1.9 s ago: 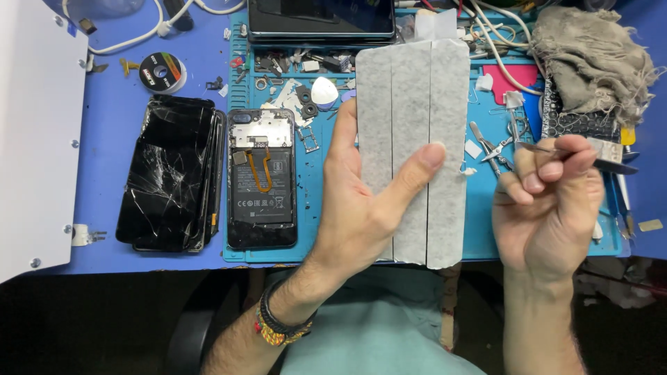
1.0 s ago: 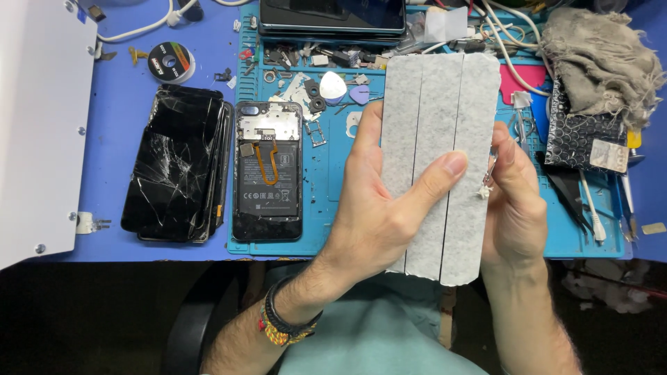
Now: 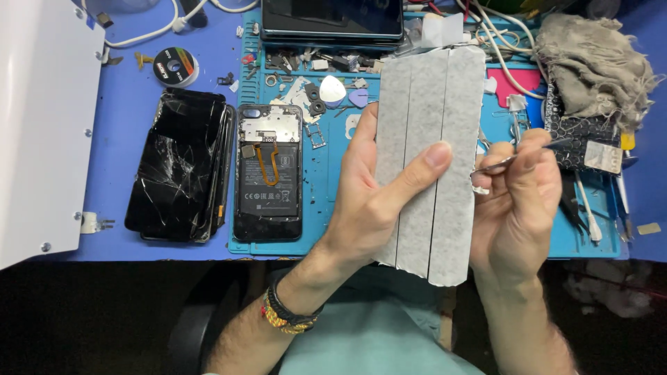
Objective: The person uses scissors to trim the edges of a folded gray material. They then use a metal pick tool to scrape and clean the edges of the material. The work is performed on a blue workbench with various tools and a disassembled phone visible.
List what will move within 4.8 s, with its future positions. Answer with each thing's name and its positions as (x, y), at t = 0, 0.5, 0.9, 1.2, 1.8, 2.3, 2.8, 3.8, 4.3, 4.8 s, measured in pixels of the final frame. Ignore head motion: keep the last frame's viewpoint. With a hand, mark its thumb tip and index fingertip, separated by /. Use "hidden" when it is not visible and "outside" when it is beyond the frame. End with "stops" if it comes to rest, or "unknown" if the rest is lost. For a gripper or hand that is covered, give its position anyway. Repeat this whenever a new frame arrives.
metal pick tool: (521, 156) (529, 160) (534, 166) (539, 166) (533, 170) (538, 162) (546, 171) (565, 163) (558, 161) (558, 163)
left hand: (442, 152)/(425, 115) (446, 151)/(429, 115) (446, 155)/(428, 113) (448, 154)/(428, 113) (445, 151)/(424, 122) (446, 154)/(423, 121) (447, 155)/(422, 115) stops
right hand: (527, 154)/(522, 157) (529, 162)/(523, 164) (534, 163)/(532, 171) (543, 163)/(542, 171) (531, 167)/(531, 169) (546, 158)/(542, 163) (544, 171)/(545, 170) (562, 166)/(563, 162) (566, 159)/(563, 160) (550, 168)/(554, 162)

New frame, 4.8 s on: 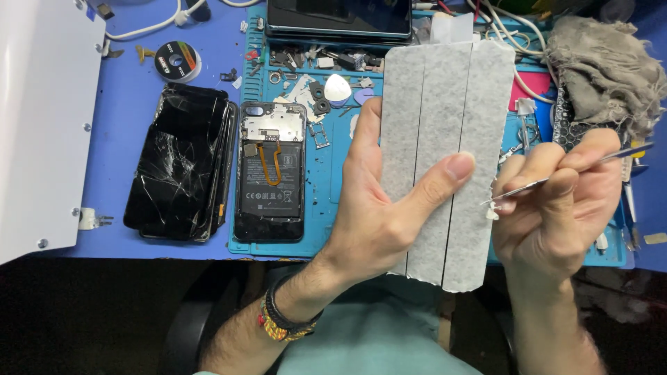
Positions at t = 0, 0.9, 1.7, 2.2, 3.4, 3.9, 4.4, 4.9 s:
gray tape-covered panel: (442, 166) (447, 167) (442, 163) (436, 155) (440, 150) (433, 150) (430, 164) (435, 165)
metal pick tool: (570, 173) (546, 175) (539, 174) (532, 177) (520, 179) (553, 181) (553, 190) (530, 192)
left hand: (462, 160)/(430, 112) (463, 155)/(436, 116) (460, 152)/(433, 114) (457, 152)/(424, 106) (459, 149)/(418, 110) (457, 144)/(420, 101) (452, 153)/(422, 111) (458, 159)/(423, 112)
right hand: (563, 178)/(566, 171) (554, 174)/(548, 167) (543, 175)/(537, 170) (543, 165)/(536, 174) (527, 181)/(516, 182) (559, 179)/(559, 176) (554, 192)/(556, 187) (532, 192)/(530, 183)

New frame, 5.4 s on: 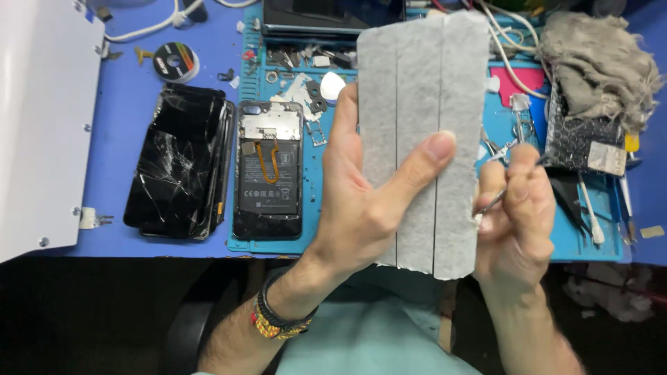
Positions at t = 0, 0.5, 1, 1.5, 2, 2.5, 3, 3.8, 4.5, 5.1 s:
gray tape-covered panel: (421, 145) (420, 143) (419, 142) (418, 141) (412, 136) (411, 137) (400, 130) (397, 127) (400, 132) (378, 120)
metal pick tool: (511, 189) (511, 186) (509, 188) (505, 197) (500, 182) (521, 187) (528, 187) (509, 195) (509, 185) (526, 182)
left hand: (444, 141)/(405, 95) (442, 140)/(402, 99) (439, 135)/(405, 94) (437, 137)/(401, 100) (427, 125)/(393, 98) (429, 127)/(394, 99) (422, 126)/(380, 90) (415, 121)/(380, 89) (412, 114)/(378, 91) (402, 111)/(362, 77)
right hand: (515, 190)/(511, 189) (509, 193)/(506, 182) (510, 190)/(506, 182) (506, 198)/(503, 189) (501, 186)/(495, 177) (513, 196)/(516, 185) (518, 194)/(524, 183) (506, 200)/(511, 189) (508, 190)/(508, 180) (521, 184)/(529, 179)

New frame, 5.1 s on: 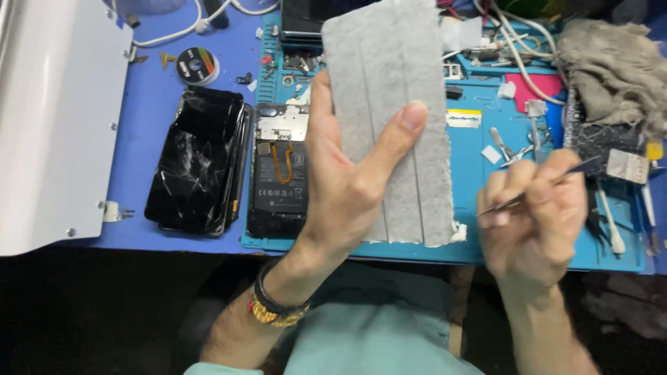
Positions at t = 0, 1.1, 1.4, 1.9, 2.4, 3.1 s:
gray tape-covered panel: (392, 121) (435, 128) (434, 121) (408, 113) (401, 110) (383, 108)
metal pick tool: (540, 186) (547, 196) (537, 198) (525, 201) (516, 201) (553, 186)
left hand: (416, 112)/(377, 79) (455, 118)/(417, 74) (455, 112)/(411, 71) (432, 99)/(386, 66) (421, 91)/(382, 59) (395, 86)/(357, 58)
right hand: (535, 188)/(543, 183) (540, 202)/(556, 189) (528, 204)/(533, 196) (517, 206)/(522, 198) (511, 203)/(512, 196) (523, 186)/(489, 188)

